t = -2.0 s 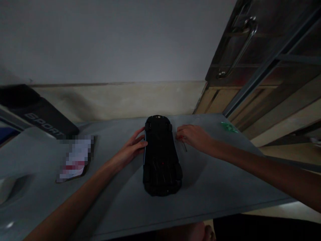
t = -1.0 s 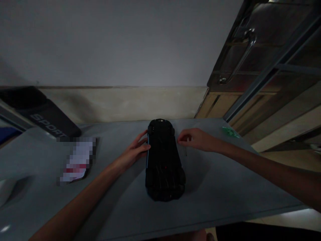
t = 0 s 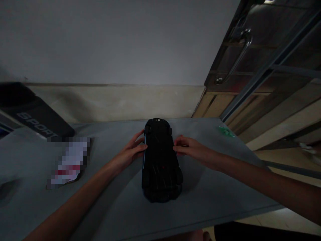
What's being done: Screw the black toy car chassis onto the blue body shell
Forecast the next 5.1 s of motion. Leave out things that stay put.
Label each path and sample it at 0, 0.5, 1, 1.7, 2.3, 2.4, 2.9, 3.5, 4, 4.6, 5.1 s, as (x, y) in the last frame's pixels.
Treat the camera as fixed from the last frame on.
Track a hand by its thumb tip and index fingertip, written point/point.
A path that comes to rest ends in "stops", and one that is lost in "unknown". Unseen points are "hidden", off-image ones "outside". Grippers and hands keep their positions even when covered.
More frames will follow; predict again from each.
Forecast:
right hand: (170, 148)/(173, 149) (190, 141)/(189, 144) (197, 140)/(195, 143) (152, 146)/(153, 148) (151, 148)/(151, 148) (151, 147)/(150, 147) (154, 146)/(153, 151) (151, 147)/(150, 150) (152, 146)/(149, 149) (157, 135)/(156, 136) (181, 140)/(179, 139)

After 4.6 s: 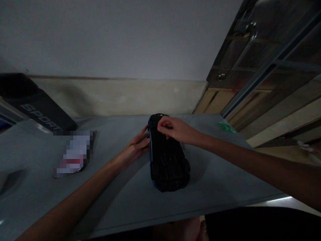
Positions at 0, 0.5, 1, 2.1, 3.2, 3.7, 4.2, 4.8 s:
small red-handled screwdriver: hidden (181, 139) (184, 131) (181, 130) stops
right hand: (159, 128)/(158, 129) (182, 134)/(180, 134) (182, 131)/(182, 126) (181, 131)/(179, 127) (177, 126)/(173, 126) (178, 127)/(174, 128) (179, 126)/(177, 127) (178, 129)/(173, 129)

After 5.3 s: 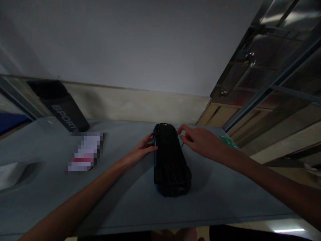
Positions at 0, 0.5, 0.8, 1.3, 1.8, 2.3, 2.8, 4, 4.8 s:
small red-handled screwdriver: (184, 141) (166, 140) (160, 141) stops
left hand: (158, 147)/(155, 132) (159, 153)/(158, 132) (159, 153)/(159, 133) (159, 153)/(161, 134) stops
right hand: (181, 136)/(178, 135) (164, 133)/(165, 136) (156, 136)/(158, 138) (153, 136)/(157, 137) (156, 139)/(156, 138) (156, 139)/(156, 139) (155, 137)/(155, 139) (154, 139)/(152, 136) (156, 139)/(155, 140)

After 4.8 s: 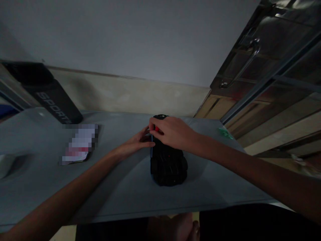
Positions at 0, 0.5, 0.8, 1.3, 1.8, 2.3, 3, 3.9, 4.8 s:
small red-handled screwdriver: (157, 131) (156, 132) (156, 132) (157, 132) (159, 132) (186, 129) (188, 150) stops
left hand: (156, 145)/(158, 126) (156, 145)/(159, 127) (157, 145)/(159, 125) (156, 145)/(158, 125) (157, 145)/(156, 124) (157, 146)/(157, 123) (156, 143)/(153, 122) (146, 140)/(148, 140) (146, 140)/(149, 140)
right hand: (153, 130)/(151, 131) (154, 131)/(149, 130) (154, 132)/(151, 129) (155, 133)/(150, 129) (157, 126)/(156, 128) (186, 117)/(188, 125) (182, 138)/(183, 140) stops

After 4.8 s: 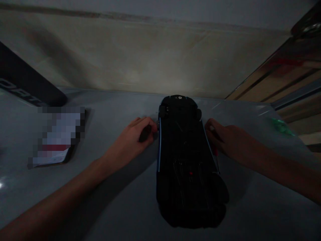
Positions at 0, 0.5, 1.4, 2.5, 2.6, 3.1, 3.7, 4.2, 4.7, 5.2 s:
small red-handled screwdriver: (215, 151) (214, 150) (214, 151) (228, 130) (225, 132) (224, 131) (224, 139) (220, 133) (226, 128) (223, 128)
left hand: (152, 134)/(155, 134) (152, 135)/(155, 134) (152, 133)/(155, 133) (162, 131)/(158, 102) (162, 131)/(157, 103) (162, 131)/(159, 105) (162, 131)/(159, 104) (162, 130)/(159, 105) stops
right hand: (204, 133)/(207, 136) (204, 133)/(207, 136) (203, 132)/(206, 135) (234, 108)/(239, 123) (233, 111)/(238, 125) (232, 111)/(229, 125) (227, 132)/(218, 140) (227, 124)/(217, 131) (224, 127)/(210, 124) (220, 126)/(208, 121)

